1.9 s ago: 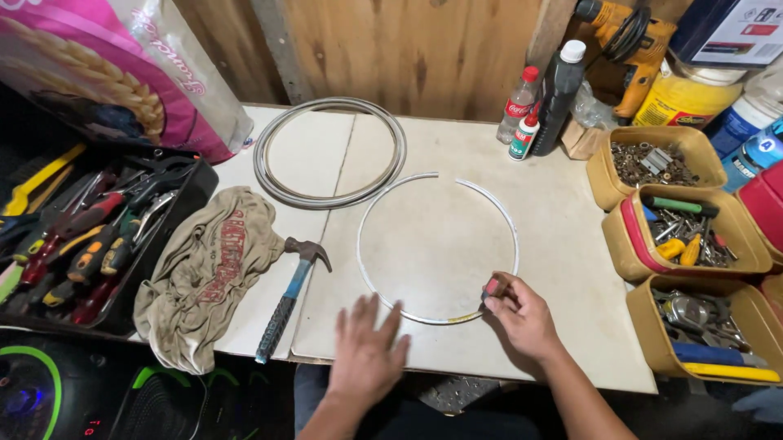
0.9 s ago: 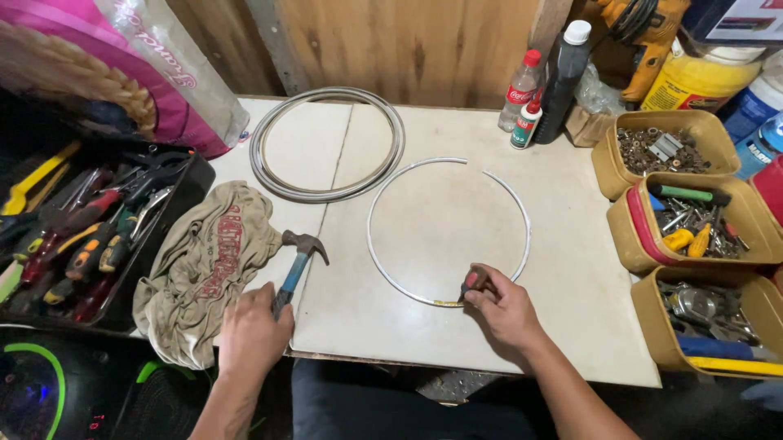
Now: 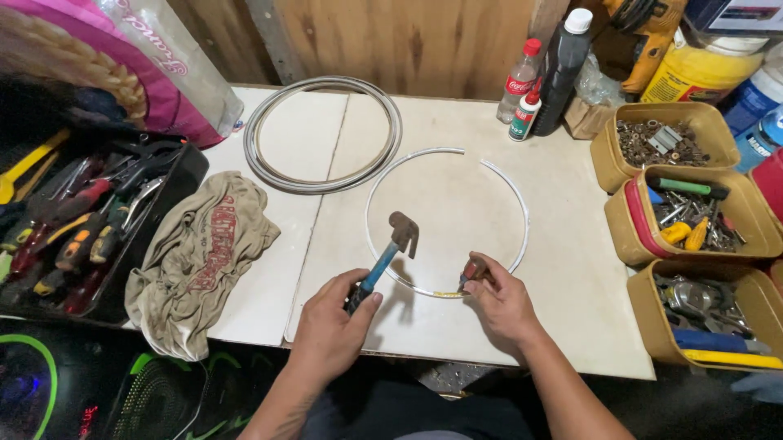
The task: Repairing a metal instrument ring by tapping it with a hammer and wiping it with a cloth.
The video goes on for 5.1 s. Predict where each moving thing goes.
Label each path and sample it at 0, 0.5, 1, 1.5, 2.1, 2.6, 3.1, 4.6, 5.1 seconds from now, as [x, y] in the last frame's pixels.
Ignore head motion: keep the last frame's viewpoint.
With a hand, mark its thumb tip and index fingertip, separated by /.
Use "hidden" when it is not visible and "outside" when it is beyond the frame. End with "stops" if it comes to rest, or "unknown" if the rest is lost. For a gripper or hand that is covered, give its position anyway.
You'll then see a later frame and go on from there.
blue-handled claw hammer: [377, 270] [385, 278] [398, 280] [434, 281] [441, 290] [434, 283] [359, 298] [375, 270] [386, 272]
short red-handled punch tool: [469, 274] [469, 274] [467, 274] [463, 277] [463, 280] [468, 276] [458, 274] [440, 262] [440, 263]
left hand: [375, 297]/[368, 275] [381, 305]/[374, 282] [392, 307]/[385, 282] [426, 310]/[421, 279] [432, 323]/[431, 287] [424, 319]/[419, 280] [353, 328]/[348, 302] [369, 299]/[365, 271] [380, 302]/[378, 273]
right hand: [467, 285]/[471, 257] [466, 286]/[472, 255] [464, 288]/[469, 257] [459, 290]/[455, 279] [461, 292]/[458, 278] [463, 290]/[461, 279] [451, 285]/[454, 269] [438, 275]/[439, 263] [436, 276]/[436, 266]

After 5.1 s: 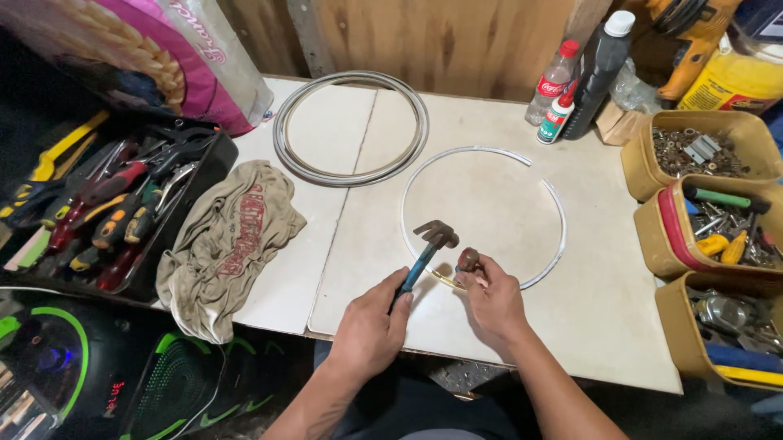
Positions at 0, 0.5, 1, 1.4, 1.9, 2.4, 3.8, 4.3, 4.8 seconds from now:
blue-handled claw hammer: [417, 268] [416, 269] [429, 267] [425, 269] [434, 274] [442, 273] [409, 275] [435, 287] [422, 277]
left hand: [409, 298]/[406, 269] [407, 299]/[404, 270] [417, 302]/[417, 271] [413, 304]/[413, 273] [420, 311]/[425, 278] [427, 313]/[432, 277] [400, 311]/[397, 280] [418, 329]/[424, 293] [410, 311]/[412, 282]

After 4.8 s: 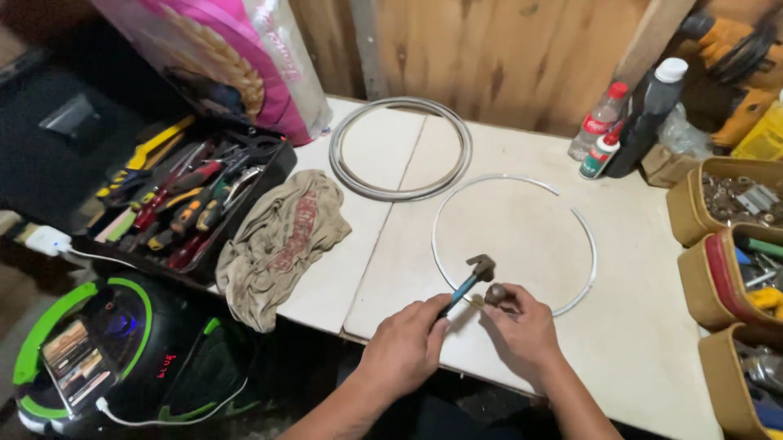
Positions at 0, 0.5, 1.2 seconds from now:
blue-handled claw hammer: [460, 293] [424, 285] [425, 284]
left hand: [446, 325]/[449, 297] [414, 313]/[414, 290] [414, 312]/[416, 289]

